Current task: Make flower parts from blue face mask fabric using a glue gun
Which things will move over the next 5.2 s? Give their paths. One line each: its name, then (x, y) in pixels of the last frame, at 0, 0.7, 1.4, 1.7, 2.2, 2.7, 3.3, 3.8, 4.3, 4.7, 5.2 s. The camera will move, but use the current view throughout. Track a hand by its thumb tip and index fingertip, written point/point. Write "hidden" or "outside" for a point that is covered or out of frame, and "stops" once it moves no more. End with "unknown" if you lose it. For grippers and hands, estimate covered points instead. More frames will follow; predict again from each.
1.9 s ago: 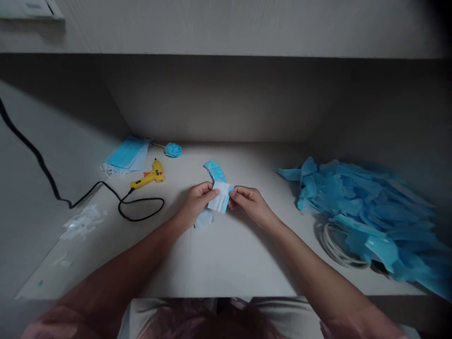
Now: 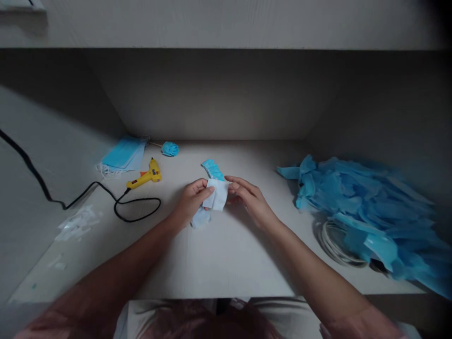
blue and white mask fabric piece: (217, 194) (218, 196) (220, 196) (218, 196) (221, 191) (219, 189) (217, 194) (218, 193) (223, 194) (227, 199) (219, 201)
left hand: (217, 188)/(213, 193) (223, 196)/(220, 183) (223, 198)/(221, 180) (218, 190)/(215, 173) (204, 176)/(213, 170) (223, 194)/(224, 198) (218, 191)/(217, 201) (217, 191)/(217, 199) (216, 190)/(221, 204) (217, 187)/(217, 180) (218, 190)/(216, 178)
right hand: (230, 184)/(223, 179) (229, 190)/(224, 179) (227, 195)/(222, 183) (227, 196)/(221, 179) (231, 189)/(226, 186) (230, 188)/(227, 178) (228, 190)/(226, 190) (237, 182)/(230, 178) (229, 196)/(228, 196) (228, 193)/(230, 194) (226, 194)/(224, 194)

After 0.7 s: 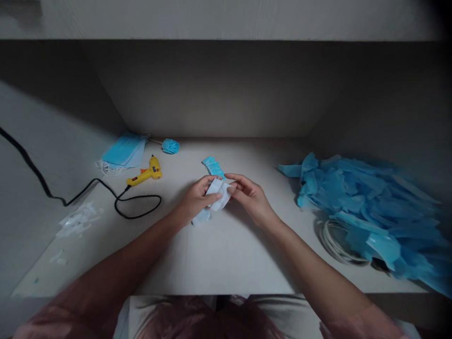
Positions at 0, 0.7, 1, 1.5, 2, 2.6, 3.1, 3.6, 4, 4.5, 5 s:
blue and white mask fabric piece: (219, 193) (221, 194) (219, 193) (222, 189) (220, 186) (218, 192) (219, 190) (224, 191) (228, 197) (220, 199) (225, 200)
left hand: (224, 193)/(221, 181) (224, 195)/(222, 177) (219, 188)/(216, 171) (205, 173)/(214, 167) (224, 192)/(225, 196) (218, 189)/(218, 198) (218, 189)/(218, 196) (217, 188)/(222, 201) (218, 184)/(218, 178) (219, 188)/(217, 176) (219, 190)/(220, 192)
right hand: (230, 187)/(225, 177) (228, 192)/(223, 180) (228, 193)/(223, 177) (232, 186)/(227, 183) (231, 185)/(228, 175) (229, 188)/(227, 187) (239, 180)/(232, 176) (230, 193)/(229, 194) (229, 190)/(231, 191) (227, 191)/(225, 191) (226, 190)/(226, 194)

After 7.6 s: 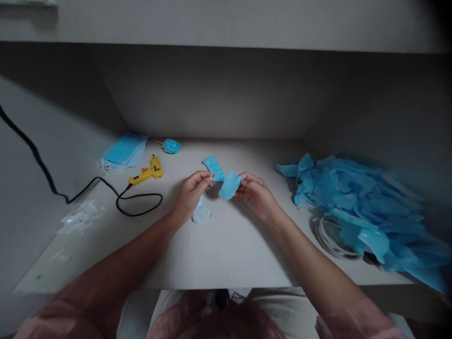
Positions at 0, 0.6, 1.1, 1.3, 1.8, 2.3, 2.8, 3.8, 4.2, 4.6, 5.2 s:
blue and white mask fabric piece: (229, 186) (228, 198) (224, 202) (225, 203) (227, 201) (229, 197) (230, 196) (228, 198) (230, 202) (223, 195) (214, 205)
left hand: (211, 178)/(214, 177) (219, 185)/(223, 183) (220, 187)/(220, 190) (221, 187)/(221, 191) (219, 186)/(220, 189) (212, 178)/(215, 181) (205, 183)/(205, 183) (104, 227)/(106, 204) (206, 206)/(211, 200) (230, 206)/(217, 176) (216, 197)/(214, 182)
right hand: (240, 181)/(240, 184) (231, 187)/(230, 191) (226, 189)/(225, 196) (224, 190)/(224, 197) (227, 186)/(228, 195) (230, 183)/(230, 190) (231, 183)/(231, 189) (232, 186)/(230, 191) (233, 188)/(228, 191) (233, 183)/(223, 179) (225, 192)/(216, 186)

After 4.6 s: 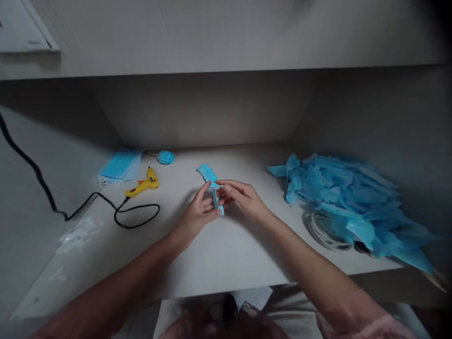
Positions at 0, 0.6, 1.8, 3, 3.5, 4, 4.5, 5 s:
blue and white mask fabric piece: (217, 199) (210, 210) (208, 203) (207, 195) (206, 196) (206, 196) (206, 198) (211, 197)
left hand: (224, 208)/(211, 182) (210, 202)/(209, 188) (209, 203)/(209, 189) (209, 199)/(211, 208) (207, 199)/(207, 208) (208, 200)/(209, 213) (211, 204)/(211, 217) (212, 203)/(210, 217)
right hand: (224, 187)/(215, 184) (218, 196)/(210, 191) (215, 198)/(209, 190) (219, 192)/(215, 181) (218, 204)/(206, 199) (214, 206)/(211, 207) (215, 201)/(217, 202) (216, 200)/(214, 187)

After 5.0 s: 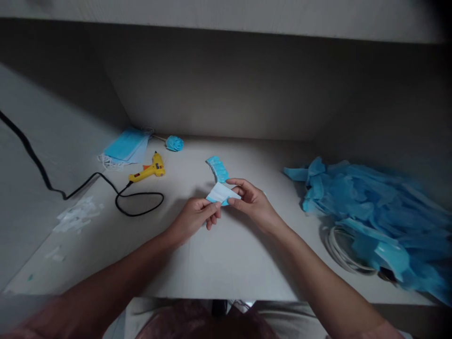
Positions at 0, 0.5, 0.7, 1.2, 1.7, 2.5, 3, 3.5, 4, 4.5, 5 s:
blue and white mask fabric piece: (222, 195) (224, 192) (223, 194) (222, 195) (228, 212) (225, 211) (221, 208) (221, 206) (219, 208) (222, 207) (224, 203)
left hand: (222, 202)/(218, 216) (219, 198)/(217, 209) (218, 199)/(217, 210) (217, 198)/(215, 209) (224, 211)/(217, 221) (221, 201)/(217, 215) (215, 200)/(212, 212) (217, 197)/(215, 210) (220, 201)/(219, 203) (219, 200)/(217, 204) (218, 198)/(215, 206)
right hand: (228, 199)/(226, 184) (226, 201)/(223, 186) (225, 203)/(221, 186) (224, 203)/(219, 189) (225, 202)/(224, 200) (229, 203)/(223, 204) (231, 193)/(222, 186) (224, 203)/(218, 194) (222, 206)/(216, 194) (222, 203)/(218, 186) (224, 202)/(220, 185)

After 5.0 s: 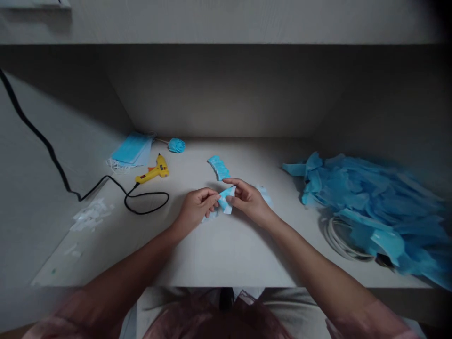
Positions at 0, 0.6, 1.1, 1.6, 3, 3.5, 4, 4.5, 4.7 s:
blue and white mask fabric piece: (226, 199) (226, 198) (221, 200) (219, 192) (226, 197) (226, 197) (231, 203) stops
white wire ring: hidden hidden hidden hidden hidden hidden (342, 234) (361, 236) (402, 202)
left hand: (220, 194)/(218, 202) (219, 194)/(217, 201) (220, 195)/(217, 200) (217, 190)/(216, 194) (222, 194)/(220, 203) (223, 200)/(219, 205) (230, 206)/(224, 210) stops
right hand: (226, 197)/(221, 182) (227, 195)/(221, 183) (230, 194)/(227, 175) (222, 203)/(217, 204) (228, 196)/(223, 177) (237, 191)/(229, 173) (349, 239)/(346, 241) (362, 231)/(362, 241) (421, 192)/(405, 204)

